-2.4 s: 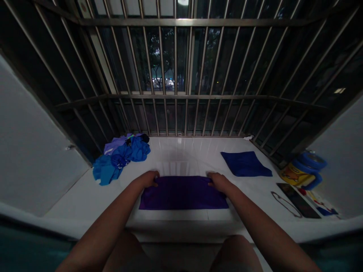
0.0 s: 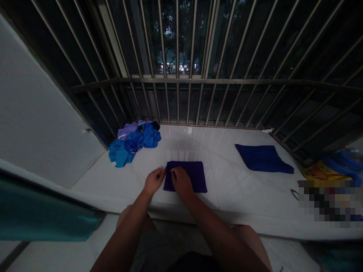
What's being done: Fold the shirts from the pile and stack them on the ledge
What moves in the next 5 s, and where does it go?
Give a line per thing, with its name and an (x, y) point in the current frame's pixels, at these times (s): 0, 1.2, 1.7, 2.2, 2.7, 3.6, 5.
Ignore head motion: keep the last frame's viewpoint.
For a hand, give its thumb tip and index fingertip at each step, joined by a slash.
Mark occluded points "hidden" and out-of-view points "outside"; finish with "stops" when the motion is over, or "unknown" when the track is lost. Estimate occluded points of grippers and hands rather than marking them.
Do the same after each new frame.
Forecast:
purple shirt: (187, 176) (193, 180) (192, 180) (197, 181) (204, 178) (223, 191) (246, 196)
left hand: (165, 171)/(166, 175) (174, 179)/(170, 184) (175, 180)/(173, 179) (184, 202)/(182, 205) (183, 175)/(186, 171) (193, 191)/(191, 189) (198, 193)/(200, 192)
right hand: (173, 175)/(169, 172) (185, 212)/(184, 207) (181, 205)/(184, 199) (215, 197)/(211, 196) (216, 185)/(220, 185) (247, 189)/(248, 189) (267, 186)/(261, 188)

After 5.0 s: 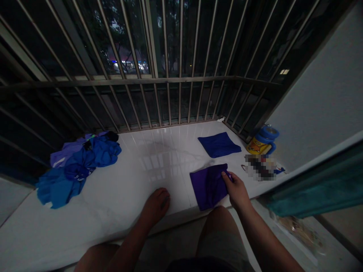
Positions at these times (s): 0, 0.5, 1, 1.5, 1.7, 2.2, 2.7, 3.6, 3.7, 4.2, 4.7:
purple shirt: (209, 186) (217, 137) (221, 144) stops
left hand: (168, 199)/(170, 198) (167, 198)/(169, 197) (167, 198)/(169, 196) (166, 199)/(168, 198) (166, 198)/(168, 198) (166, 198)/(168, 199) (161, 193)/(162, 195) (161, 193)/(162, 195) (161, 194)/(162, 195) (167, 197)/(169, 190) (168, 199)/(170, 196)
right hand: (221, 172)/(220, 174) (227, 123)/(227, 125) (210, 164)/(210, 164) (201, 217)/(199, 217) (197, 218)/(194, 218) (187, 208)/(185, 210) (185, 188)/(184, 187) (185, 187)/(184, 186) (185, 187)/(183, 186) (178, 191)/(176, 190) (172, 194)/(170, 196)

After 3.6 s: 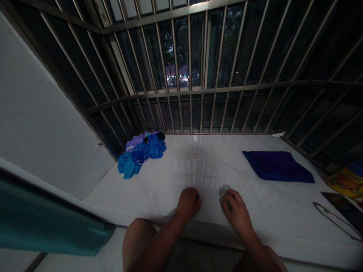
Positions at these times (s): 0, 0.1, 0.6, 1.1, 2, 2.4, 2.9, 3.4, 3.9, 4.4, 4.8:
left hand: (197, 197)/(198, 199) (197, 197)/(198, 199) (203, 203)/(205, 196) (203, 205)/(205, 203) (204, 206)/(204, 204) (204, 206)/(205, 205) (204, 205)/(204, 205) (203, 206)/(203, 205) (203, 207)/(201, 206) (200, 203)/(200, 202) (200, 202)/(200, 204)
right hand: (224, 200)/(222, 198) (224, 200)/(222, 198) (215, 201)/(212, 199) (208, 202)/(206, 203) (208, 202)/(206, 205) (208, 201)/(206, 204) (208, 200)/(207, 204) (207, 202)/(206, 206) (207, 203)/(205, 207) (209, 203)/(205, 200) (209, 203)/(206, 201)

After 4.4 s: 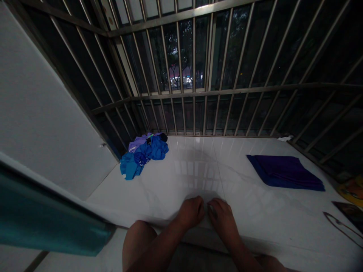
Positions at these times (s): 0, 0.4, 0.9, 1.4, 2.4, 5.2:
blue T-shirt with chest logos: (159, 149) (159, 149) (159, 149) (159, 149) (158, 147) outside
left hand: (202, 207)/(202, 207) (203, 207)/(202, 209) (211, 229)/(211, 230) (206, 271)/outside (165, 155)/(163, 155) (173, 243)/(175, 243)

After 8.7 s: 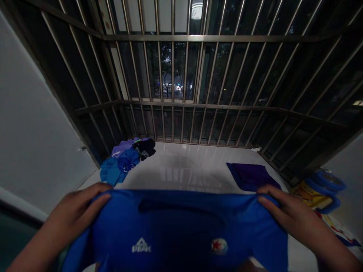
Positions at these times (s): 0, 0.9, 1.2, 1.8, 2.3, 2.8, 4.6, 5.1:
blue T-shirt with chest logos: hidden (185, 206) (187, 208) (188, 208) (188, 209) (187, 208) hidden (193, 210)

